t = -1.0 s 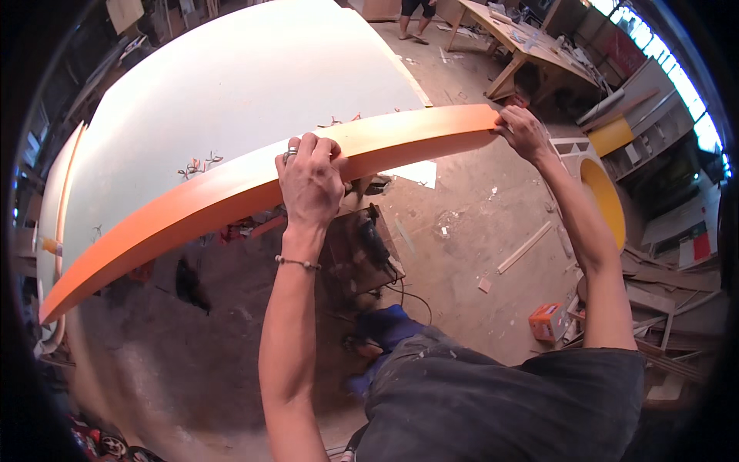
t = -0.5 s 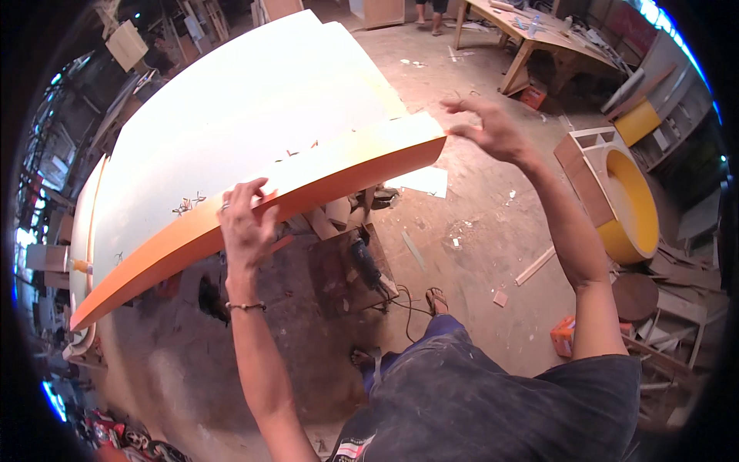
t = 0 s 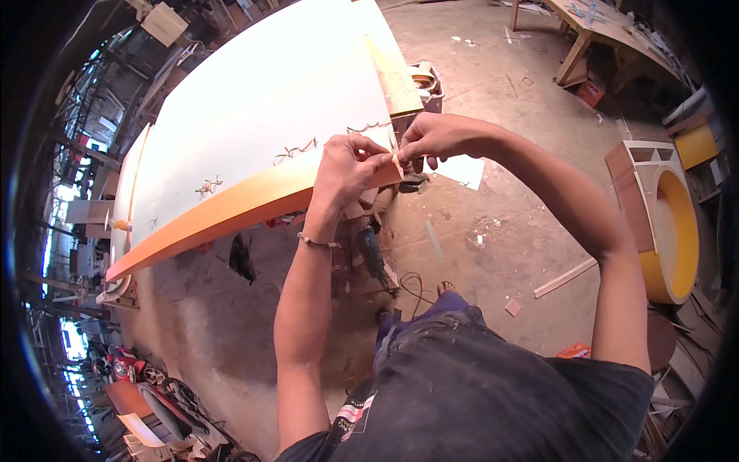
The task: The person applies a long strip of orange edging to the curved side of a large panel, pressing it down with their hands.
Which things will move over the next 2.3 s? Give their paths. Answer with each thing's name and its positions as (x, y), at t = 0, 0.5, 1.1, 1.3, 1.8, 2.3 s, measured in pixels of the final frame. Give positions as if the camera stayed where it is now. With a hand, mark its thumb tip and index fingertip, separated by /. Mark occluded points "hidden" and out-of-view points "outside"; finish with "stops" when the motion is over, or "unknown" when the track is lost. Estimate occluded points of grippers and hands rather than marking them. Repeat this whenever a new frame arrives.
long orange edging strip: (248, 202) (247, 204) (244, 200) (247, 205) (312, 178) (293, 194)
left hand: (388, 157)/(385, 156) (395, 157)/(388, 157) (391, 147)/(387, 147) (377, 154)/(377, 143) (340, 168)/(340, 161) (355, 148)/(349, 143)
right hand: (398, 158)/(407, 168) (397, 155)/(408, 165) (413, 165)/(424, 161) (463, 171)/(462, 170) (471, 398)/(474, 403) (540, 314)/(539, 313)

